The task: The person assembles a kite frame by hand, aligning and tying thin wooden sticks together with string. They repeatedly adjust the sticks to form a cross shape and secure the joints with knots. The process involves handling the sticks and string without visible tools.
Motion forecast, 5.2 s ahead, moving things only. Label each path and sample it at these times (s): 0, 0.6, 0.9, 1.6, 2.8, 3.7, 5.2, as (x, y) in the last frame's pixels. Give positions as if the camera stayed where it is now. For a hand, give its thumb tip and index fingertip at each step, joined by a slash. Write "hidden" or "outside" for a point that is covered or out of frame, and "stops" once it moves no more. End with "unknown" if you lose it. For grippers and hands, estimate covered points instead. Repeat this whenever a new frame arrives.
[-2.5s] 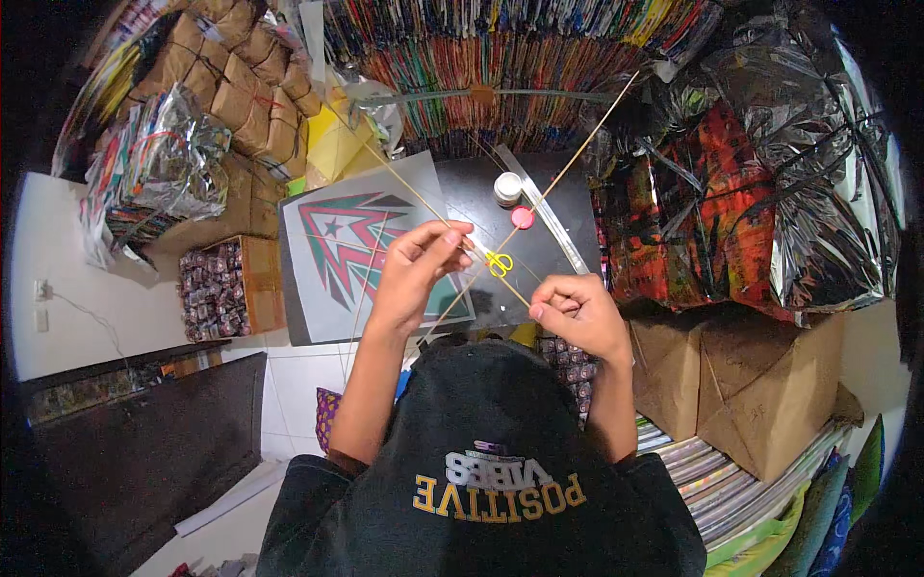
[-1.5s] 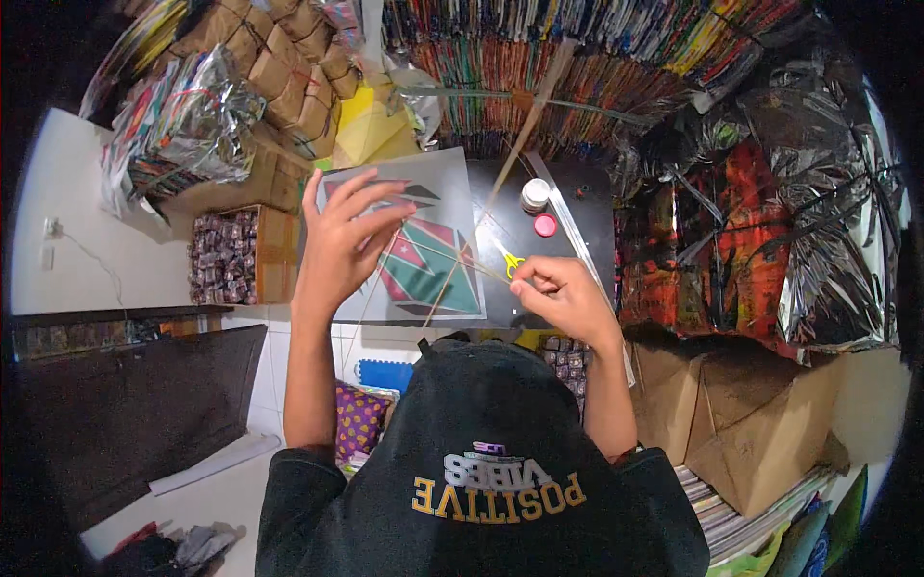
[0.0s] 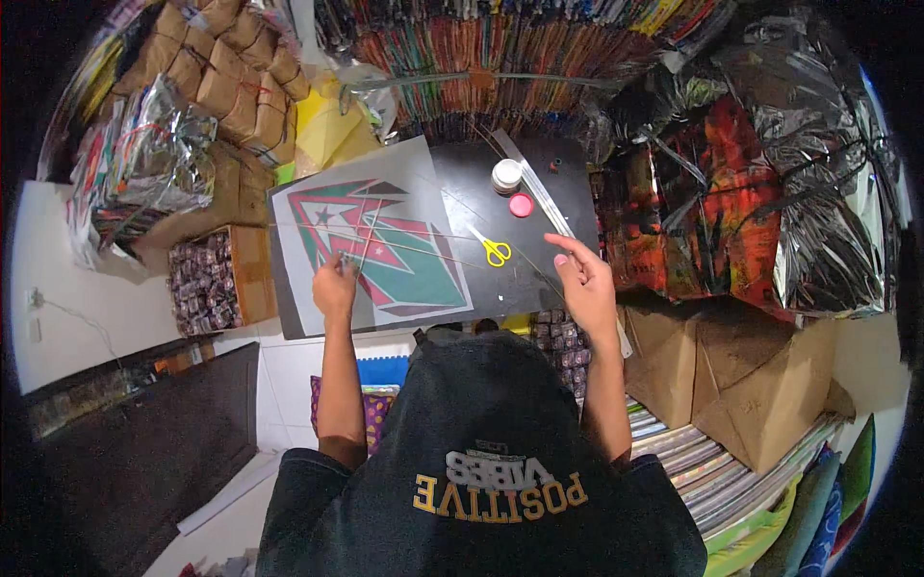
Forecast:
long thin bamboo stick: hidden hidden hidden hidden hidden (547, 205) (536, 147)
flat bamboo spine stick: (534, 267) (534, 267) (534, 267) (534, 267) (534, 267) (553, 288) (575, 260)
left hand: (350, 264)/(340, 256) (522, 271)/(543, 233) (530, 278)/(544, 266) (352, 141)/(351, 141) (435, 158)/(430, 156) (532, 279)/(537, 279) (552, 265)/(557, 256)
right hand: (558, 260)/(550, 240) (549, 291)/(535, 258) (549, 292)/(537, 272) (591, 278)/(584, 278) (585, 299)/(588, 298) (584, 274)/(586, 272) (615, 273)/(610, 263)

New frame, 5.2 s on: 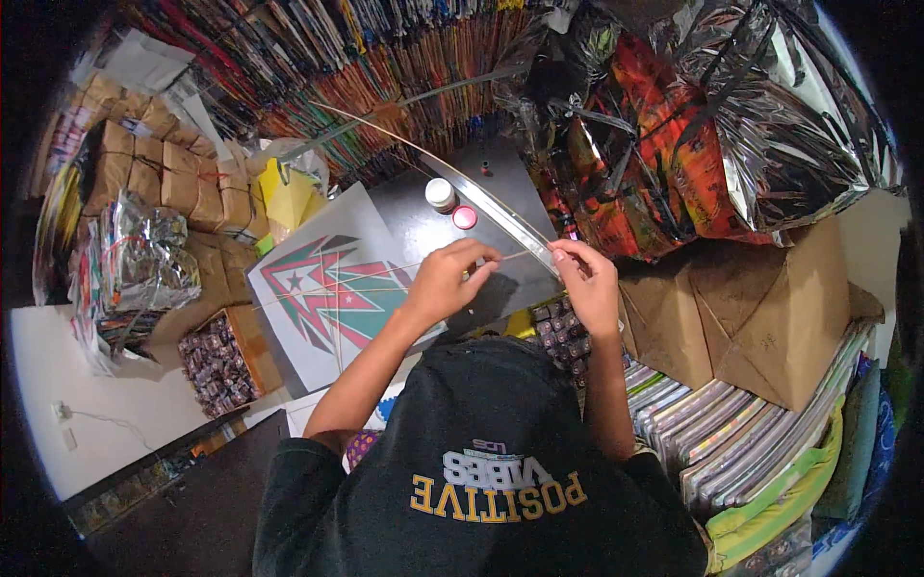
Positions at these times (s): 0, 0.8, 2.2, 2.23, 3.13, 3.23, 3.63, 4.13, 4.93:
long thin bamboo stick: (440, 162) (360, 239) (319, 221) (319, 221) (330, 244) (332, 244) (333, 246) (339, 251) (322, 252)
flat bamboo spine stick: (501, 258) (425, 264) (358, 259) (357, 260) (346, 255) (332, 248) (311, 239) (313, 244) (250, 251)
left hand: (492, 268)/(495, 258) (428, 280)/(437, 262) (371, 270)/(375, 257) (370, 268)/(373, 254) (363, 263)/(367, 246) (349, 260)/(352, 242) (323, 251)/(332, 241) (323, 251)/(338, 244) (257, 261)/(265, 250)
right hand: (559, 255)/(553, 246) (464, 284)/(459, 269) (454, 270)/(445, 257) (454, 271)/(445, 258) (430, 279)/(426, 267) (430, 279)/(426, 266) (430, 281)/(427, 270) (427, 283)/(423, 271) (507, 257)/(507, 253)

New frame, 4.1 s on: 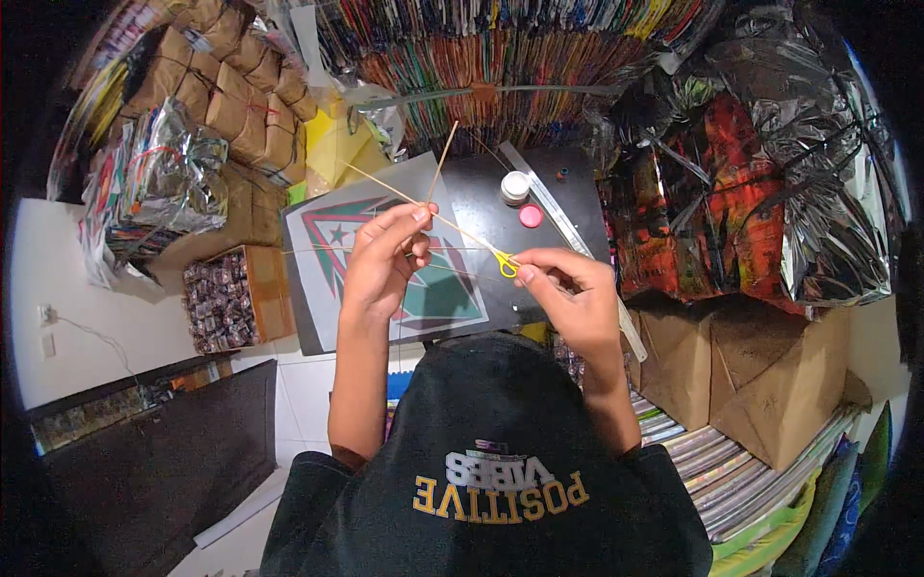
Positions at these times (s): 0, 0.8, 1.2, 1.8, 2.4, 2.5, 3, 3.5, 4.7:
long thin bamboo stick: (437, 216) (410, 211) (418, 210) (499, 244) (508, 250) (508, 250) (509, 251) (505, 251) (405, 205)
flat bamboo spine stick: (429, 201) (340, 188) (367, 191) (470, 217) (512, 246) (514, 246) (514, 246) (512, 247) (400, 193)
left hand: (417, 210)/(431, 209) (330, 202)/(340, 192) (362, 203)/(371, 196) (465, 234)/(470, 226) (501, 264)/(502, 253) (503, 266)/(503, 254) (504, 265)/(506, 254) (501, 263)/(504, 252) (398, 212)/(403, 205)
right hand: (525, 272)/(521, 260) (590, 267)/(588, 263) (587, 266)/(585, 259) (534, 263)/(535, 251) (532, 266)/(532, 253) (532, 265)/(531, 253) (526, 266)/(526, 252) (519, 266)/(517, 259) (568, 268)/(569, 244)

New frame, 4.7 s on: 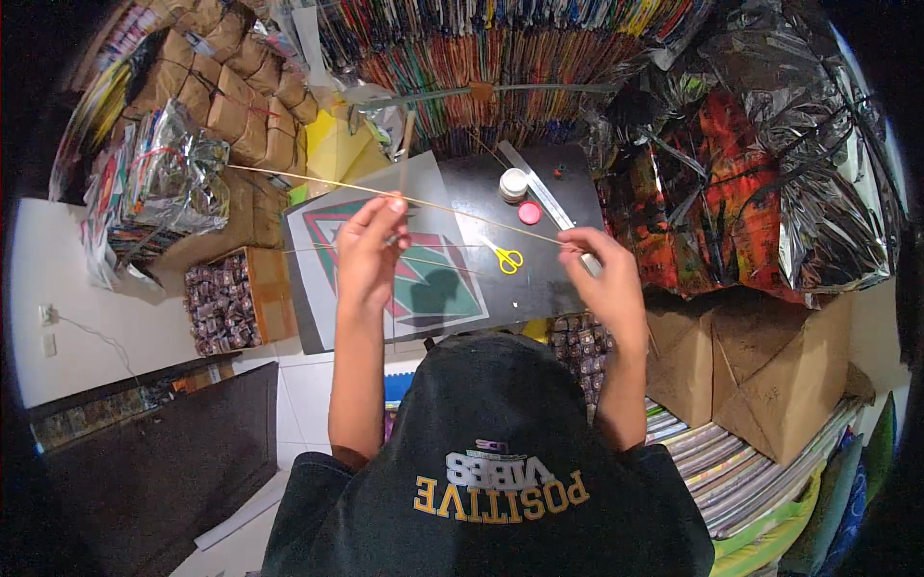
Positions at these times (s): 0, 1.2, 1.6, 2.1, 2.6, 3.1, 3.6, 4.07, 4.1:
long thin bamboo stick: (404, 199) (454, 207) (477, 214) (485, 219) (489, 225) (498, 230) (493, 230) (411, 197) (405, 195)
flat bamboo spine stick: (400, 188) (458, 200) (481, 207) (488, 209) (494, 215) (504, 223) (499, 224) (413, 188) (407, 186)
left hand: (398, 206)/(403, 199) (453, 216)/(456, 212) (477, 222)/(479, 220) (482, 226)/(484, 222) (487, 234)/(489, 224) (495, 241)/(495, 230) (490, 240)/(491, 232) (411, 204)/(415, 198) (406, 203)/(410, 197)
right hand: (567, 260)/(567, 236) (551, 249)/(549, 239) (541, 250)/(541, 238) (534, 250)/(535, 238) (535, 250)/(537, 236) (531, 251)/(535, 237) (528, 255)/(529, 240) (575, 248)/(587, 207) (579, 246)/(594, 206)

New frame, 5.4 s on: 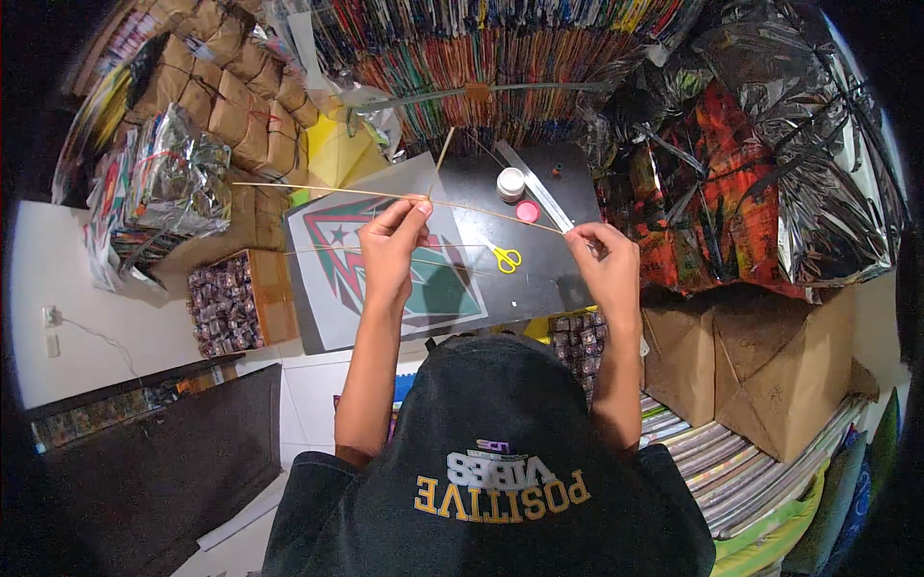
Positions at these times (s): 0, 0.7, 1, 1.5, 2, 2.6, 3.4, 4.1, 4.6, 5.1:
long thin bamboo stick: (426, 201) (481, 213) (523, 235) (523, 236) (459, 217) (470, 232) (451, 229) (408, 248) (435, 250) (526, 233)
flat bamboo spine stick: (430, 192) (481, 205) (531, 238) (532, 244) (463, 208) (474, 225) (455, 222) (415, 240) (445, 241) (530, 229)
thin tying string: hidden hidden hidden hidden hidden hidden hidden hidden (562, 235) (549, 221)
left hand: (425, 206)/(428, 204) (475, 215)/(477, 216) (522, 243)/(524, 246) (522, 252)/(526, 254) (456, 222)/(461, 224) (466, 238)/(471, 237) (447, 234)/(452, 234) (410, 253)/(413, 251) (436, 253)/(439, 253) (520, 238)/(522, 241)
right hand: (575, 237)/(578, 234) (582, 197)/(580, 179) (512, 172)/(504, 151) (487, 163)/(479, 141) (515, 214)/(511, 198) (484, 243)/(485, 237) (520, 231)/(518, 225) (552, 258)/(556, 252) (550, 234)/(550, 235) (548, 216)/(549, 213)

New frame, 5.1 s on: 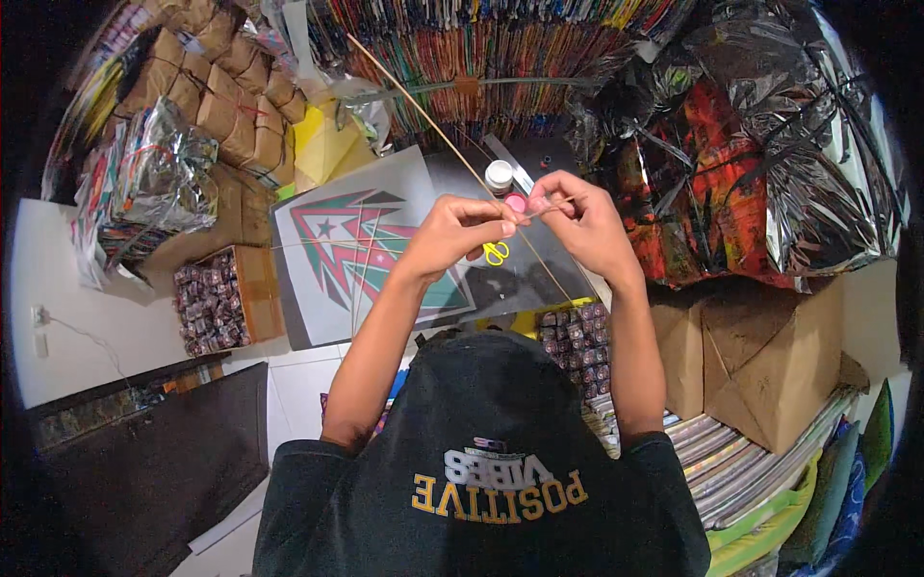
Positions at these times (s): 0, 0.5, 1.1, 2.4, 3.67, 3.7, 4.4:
long thin bamboo stick: (515, 222) (482, 218) (501, 220) (506, 192) (525, 212) (525, 212) (517, 212)
flat bamboo spine stick: (520, 218) (489, 211) (509, 207) (515, 183) (533, 206) (532, 206) (525, 208)
thin tying string: (539, 211) (568, 194) (530, 212) (537, 189) (549, 162) stops
left hand: (510, 227)/(512, 230) (480, 223)/(483, 228) (497, 221)/(498, 224) (505, 197)/(511, 197) (525, 216)/(527, 216) (525, 216)/(526, 216) (515, 215)/(519, 217)
right hand: (538, 205)/(539, 203) (626, 180)/(625, 180) (597, 213)/(589, 176) (571, 187)/(572, 180) (578, 127)/(582, 119) (579, 126)/(582, 119) (586, 123)/(592, 118)

